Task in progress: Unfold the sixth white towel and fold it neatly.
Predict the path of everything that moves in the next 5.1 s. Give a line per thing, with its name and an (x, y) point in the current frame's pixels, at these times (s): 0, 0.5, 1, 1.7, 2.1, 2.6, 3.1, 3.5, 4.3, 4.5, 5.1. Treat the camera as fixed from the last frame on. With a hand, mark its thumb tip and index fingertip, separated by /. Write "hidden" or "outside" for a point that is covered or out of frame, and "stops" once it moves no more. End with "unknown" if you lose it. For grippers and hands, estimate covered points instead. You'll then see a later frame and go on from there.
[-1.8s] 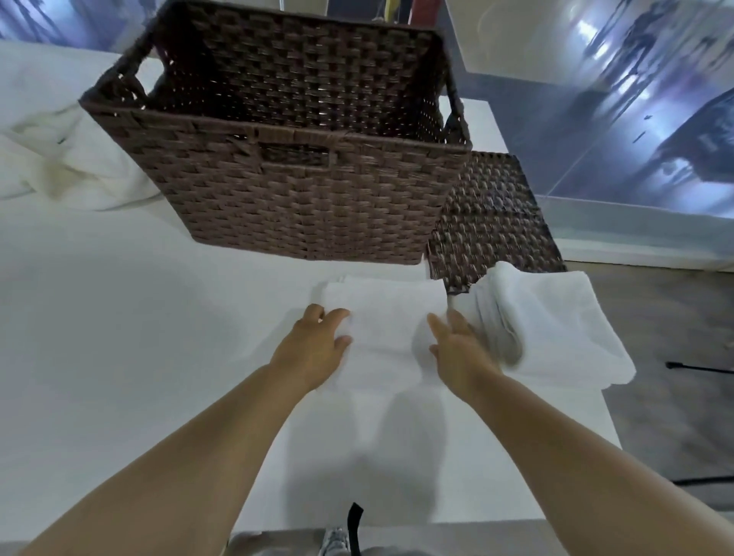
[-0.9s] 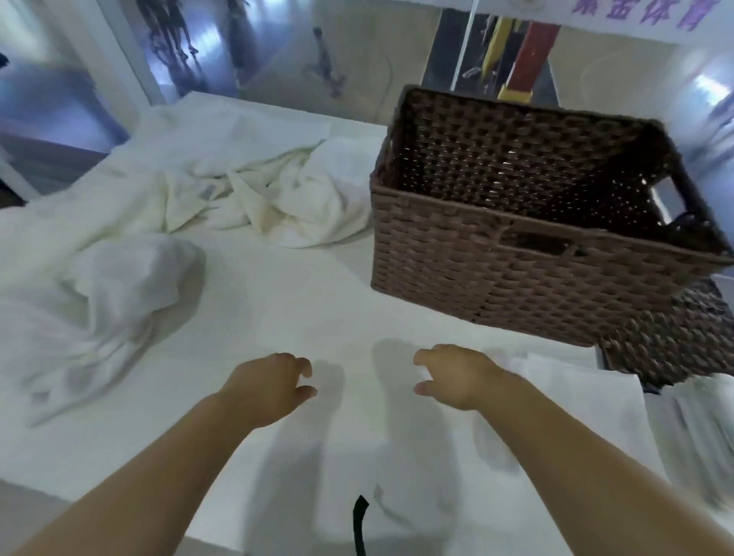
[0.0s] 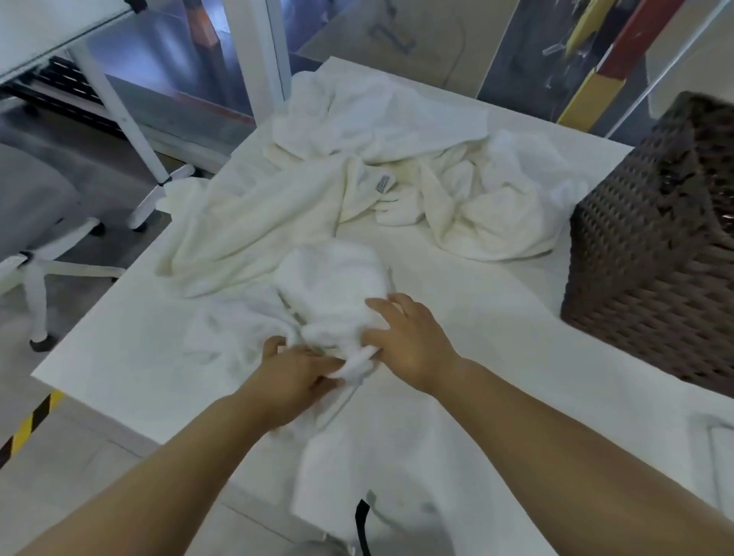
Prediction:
white towel: (304, 315) (410, 397) (433, 396) (452, 411) (456, 428) (448, 424) (467, 391) (490, 424) (556, 490) (543, 411) (503, 402)
left hand: (335, 376)/(341, 378) (409, 333)/(390, 332) (405, 355)/(409, 376) (448, 420)/(434, 408) (424, 413)/(406, 390) (427, 347)/(418, 352) (375, 289)/(374, 309) (347, 299)/(337, 302) (402, 418)/(377, 400) (416, 259)/(395, 249) (329, 457)/(343, 450)
right hand: (378, 354)/(367, 350) (516, 340)/(523, 341) (487, 391)/(515, 371) (527, 412)/(546, 424) (546, 467)/(575, 459) (573, 476)/(586, 452) (688, 443)/(691, 434) outside outside outside outside

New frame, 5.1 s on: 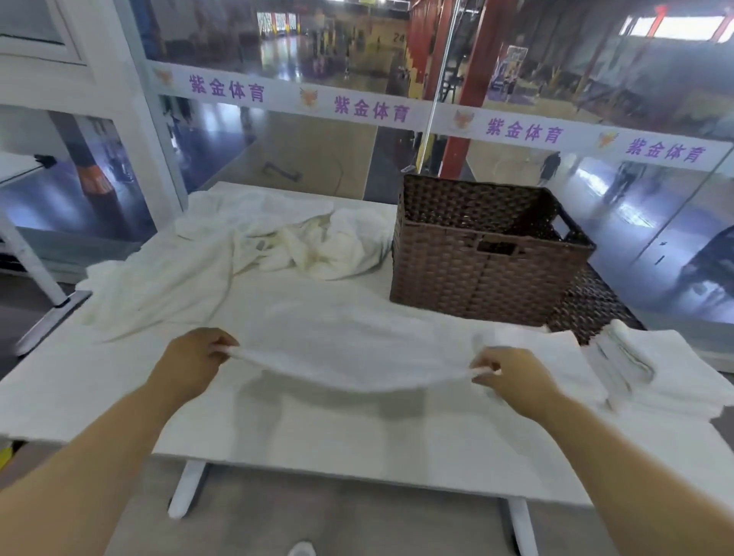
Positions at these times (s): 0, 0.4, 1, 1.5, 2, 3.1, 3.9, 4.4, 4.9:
white towel: (353, 347) (347, 407) (347, 407) (345, 400) (355, 390) (356, 406) (348, 398) (362, 389) (376, 318)
left hand: (223, 355)/(232, 352) (258, 395)/(256, 398) (277, 324)/(273, 318) (281, 330)/(271, 323) (301, 304)/(296, 307) (303, 321)/(300, 325) (268, 314)/(263, 315) (225, 281)/(223, 281) (209, 194)/(205, 212)
right hand: (474, 382)/(472, 376) (435, 400)/(438, 403) (419, 336)/(427, 334) (415, 337)/(425, 326) (427, 326)/(433, 330) (440, 349)/(444, 343) (454, 336)/(462, 333) (517, 300)/(527, 311) (551, 244)/(556, 265)

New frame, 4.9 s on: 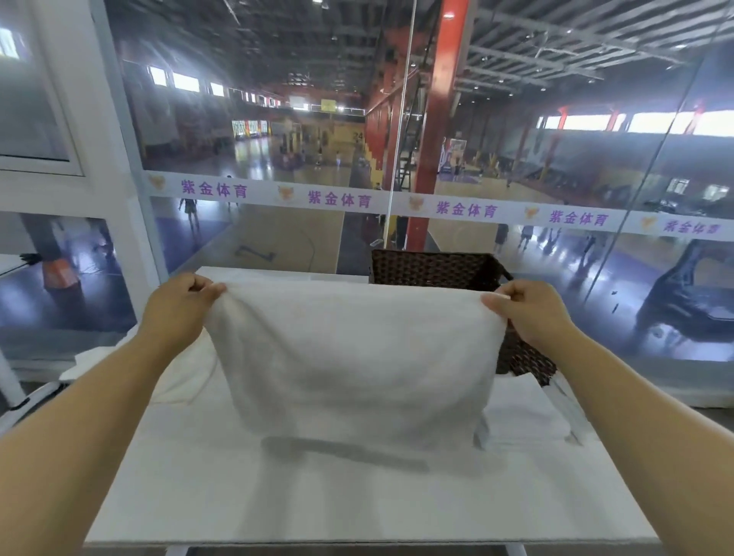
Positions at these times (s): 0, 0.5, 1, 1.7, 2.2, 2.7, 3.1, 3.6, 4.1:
white towel: (358, 365) (334, 391) (337, 301) (336, 470) (330, 448) (321, 446) (286, 431) (289, 419) (326, 421)
left hand: (222, 278)/(218, 292) (227, 309)/(229, 301) (220, 268)/(228, 273) (211, 469)/(221, 469) (246, 397)/(246, 396) (284, 434)/(292, 423) (233, 443)/(234, 431) (244, 449)/(247, 439) (299, 485)/(299, 460)
right hand: (480, 295)/(486, 310) (452, 322)/(448, 328) (445, 288)/(438, 292) (449, 457)/(447, 469) (423, 385)/(422, 383) (356, 453)/(372, 433) (313, 424)/(319, 399) (303, 433)/(310, 405) (362, 448)/(362, 420)

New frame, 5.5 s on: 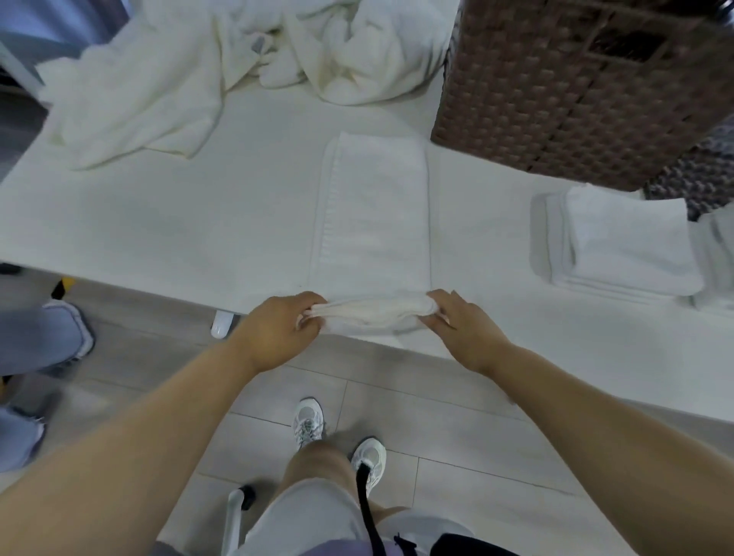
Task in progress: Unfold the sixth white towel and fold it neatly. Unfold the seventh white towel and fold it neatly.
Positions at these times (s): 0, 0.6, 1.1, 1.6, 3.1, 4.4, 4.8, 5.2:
white towel: (373, 241) (378, 197) (379, 195) (376, 194) (529, 191) (615, 235) stops
left hand: (321, 319)/(327, 312) (342, 193)/(343, 188) (345, 160)/(333, 173) (361, 181)/(361, 172) (495, 181)/(505, 139) (519, 194)/(501, 189) (348, 187)/(338, 188) (228, 138)/(210, 107)
right hand: (421, 312)/(417, 307) (434, 180)/(438, 194) (423, 153)/(427, 170) (401, 197)/(402, 182) (585, 202)/(595, 163) (620, 186)/(613, 163) (434, 172)/(432, 157) (316, 129)/(320, 124)

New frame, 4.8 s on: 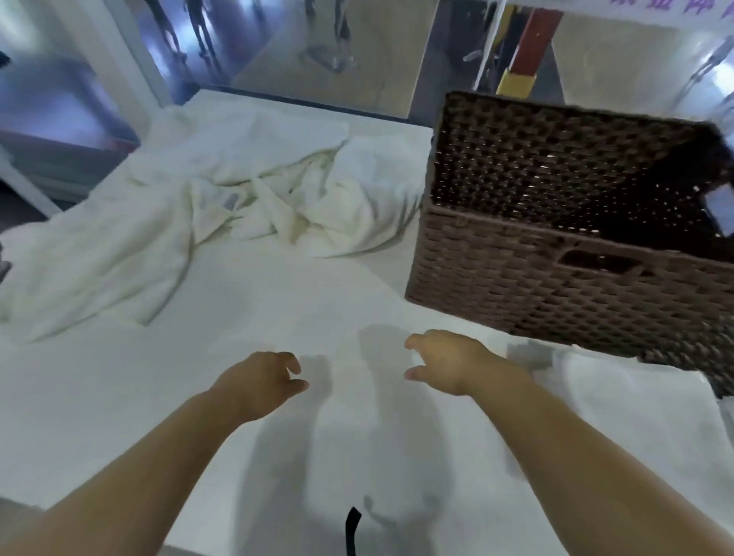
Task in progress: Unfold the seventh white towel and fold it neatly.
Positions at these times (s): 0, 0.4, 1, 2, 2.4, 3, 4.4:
cream-white towel with label: (103, 252) (103, 252) (143, 295) (228, 382) (244, 385) (251, 393) outside
left hand: (306, 380)/(297, 372) (185, 308)/(171, 273) (211, 372)/(226, 352) (190, 353)/(186, 316) (199, 360)/(168, 330) (202, 382)/(173, 367) outside
right hand: (401, 369)/(402, 337) (275, 309)/(284, 294) (267, 327)/(276, 315) (316, 360)/(322, 327) (332, 391)/(354, 366) (341, 372)/(372, 351) (512, 387)/(581, 280)

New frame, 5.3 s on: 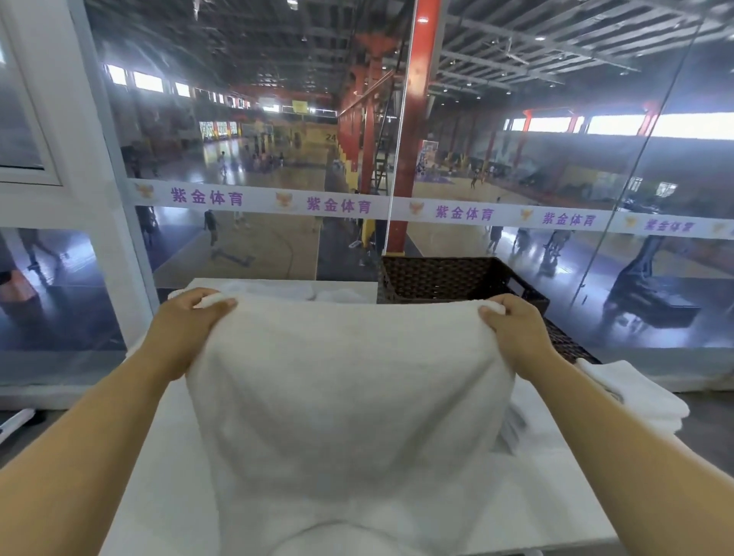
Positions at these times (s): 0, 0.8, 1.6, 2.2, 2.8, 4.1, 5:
cream-white towel with label: (350, 413) (321, 432) (319, 462) (319, 462) (321, 471) (313, 411) (315, 420)
left hand: (231, 293)/(227, 290) (238, 368)/(235, 371) (267, 440)/(266, 440) outside/(223, 554) outside (234, 441)/(230, 447) (241, 476)/(221, 480)
right hand: (482, 305)/(478, 308) (395, 352)/(389, 354) (370, 405)/(370, 407) (416, 532)/(420, 507) (422, 528)/(420, 515) (398, 409)/(401, 414) (398, 451)/(408, 446)

